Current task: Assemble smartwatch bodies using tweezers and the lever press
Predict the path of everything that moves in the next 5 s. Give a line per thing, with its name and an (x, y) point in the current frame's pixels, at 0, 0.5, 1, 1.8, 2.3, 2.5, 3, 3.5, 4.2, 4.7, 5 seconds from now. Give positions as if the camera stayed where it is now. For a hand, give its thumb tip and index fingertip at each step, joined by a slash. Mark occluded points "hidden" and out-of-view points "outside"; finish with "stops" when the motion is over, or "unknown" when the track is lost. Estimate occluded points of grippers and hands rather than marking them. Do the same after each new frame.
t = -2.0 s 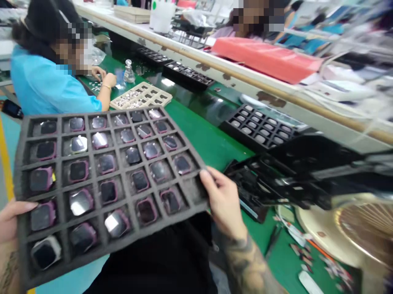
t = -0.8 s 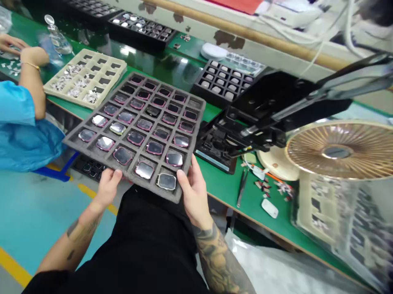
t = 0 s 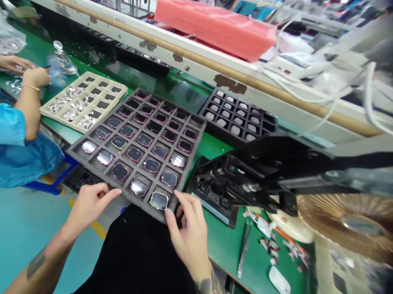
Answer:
grey foam tray of watch bodies: (145, 141) (181, 162) stops
cream smartwatch body: (159, 200) (160, 202) (160, 202) (160, 202) (193, 218) (206, 225) (244, 243) (237, 237) (237, 238) (235, 237) (234, 236)
black tweezers: (244, 247) (244, 247) (244, 247) (244, 247) (244, 247) (259, 260) outside outside (310, 293) (307, 293) outside
left hand: (119, 188)/(106, 204) (124, 145)/(127, 143) (122, 148)/(125, 143) (121, 149)/(126, 143) unknown
right hand: (169, 209)/(175, 191) (163, 222)/(166, 210) (166, 222)/(167, 209) (165, 220)/(167, 208) (226, 243)/(226, 229) (241, 244)/(250, 231) outside/(308, 287) (265, 265)/(276, 263) (281, 272)/(279, 264) (271, 268)/(285, 262) (279, 278)/(286, 268)

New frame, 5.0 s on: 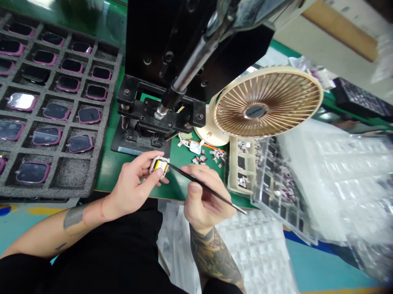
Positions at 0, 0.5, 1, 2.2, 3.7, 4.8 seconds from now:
black tweezers: (207, 189) (202, 182) (200, 185) (204, 175) (177, 169) (177, 169)
left hand: (165, 170)/(165, 155) (164, 172)/(165, 156) (164, 173)/(166, 156) (164, 167)/(162, 151) (163, 173)/(159, 161) (162, 170)/(160, 163)
right hand: (189, 182)/(190, 173) (183, 174)/(184, 168) (182, 178)/(184, 173) (196, 173)/(194, 166) (258, 182)/(247, 175) (191, 169)/(189, 166)

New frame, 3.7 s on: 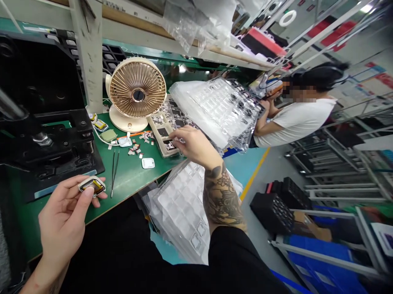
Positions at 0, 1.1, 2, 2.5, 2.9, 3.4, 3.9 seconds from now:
cream smartwatch body: (92, 186) (89, 183) (94, 183) (90, 184) (88, 180) (85, 182) (82, 184)
cream watch back cover: (148, 163) hidden (148, 162) (142, 157) (103, 190) (131, 164) (99, 178)
left hand: (94, 185)/(89, 176) (90, 183)/(86, 178) (96, 186)/(87, 174) (97, 181)/(86, 178) (99, 181)/(90, 168) (89, 178)/(87, 170) (87, 188)/(87, 168)
right hand: (174, 141)/(168, 140) (111, 166)/(108, 165) (145, 170)/(136, 160) (141, 164)/(139, 157) (104, 196)/(88, 179) (125, 175)/(119, 155) (99, 186)/(82, 171)

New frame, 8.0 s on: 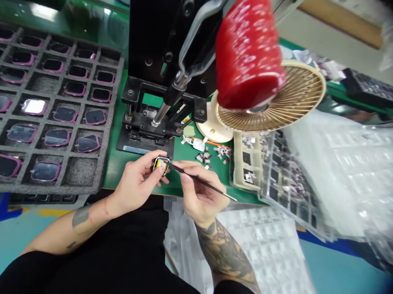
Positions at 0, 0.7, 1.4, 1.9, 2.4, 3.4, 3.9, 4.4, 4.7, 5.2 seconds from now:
black smartwatch body: (161, 165) (160, 164) (158, 161) (161, 171) (160, 170) (157, 169) (157, 166) (157, 160) (153, 159) (160, 169)
black tweezers: (203, 182) (200, 178) (222, 188) outside (186, 172) stops
left hand: (166, 168)/(168, 156) (165, 167)/(167, 154) (156, 155)/(159, 149) (169, 168)/(162, 154) unknown
right hand: (180, 174)/(184, 172) (190, 178)/(190, 174) (212, 191)/(209, 188) outside (197, 173)/(188, 166) (293, 181)/(284, 170) (265, 152)/(255, 145) (259, 136)/(252, 133) (295, 151)/(292, 145) (310, 163)/(303, 160)

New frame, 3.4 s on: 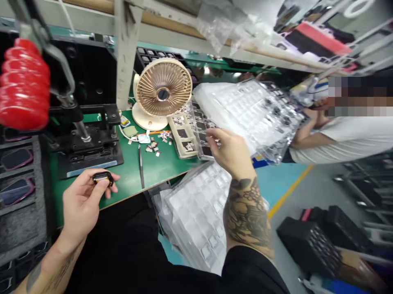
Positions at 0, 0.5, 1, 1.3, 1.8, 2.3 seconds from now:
black smartwatch body: (103, 179) (103, 176) (99, 172) (94, 172) (108, 178) (108, 175)
left hand: (109, 176)/(109, 175) (110, 174)/(108, 170) (102, 172)/(99, 166) (98, 170)/(97, 166) (112, 179)/(105, 170) (112, 179)/(105, 170)
right hand: (209, 138)/(203, 133) (188, 125)/(182, 123) (182, 116)/(178, 115) (191, 120)/(188, 116) (210, 122)/(207, 121) (157, 157)/(154, 146)

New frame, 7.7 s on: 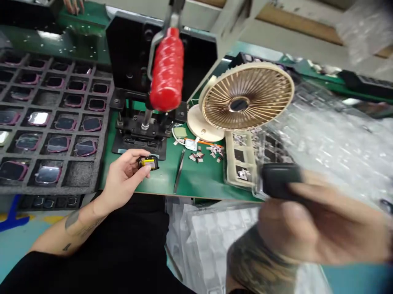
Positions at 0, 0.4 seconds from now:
black smartwatch body: (148, 163) (139, 161)
left hand: (153, 164)/(151, 152) (144, 160)/(143, 150)

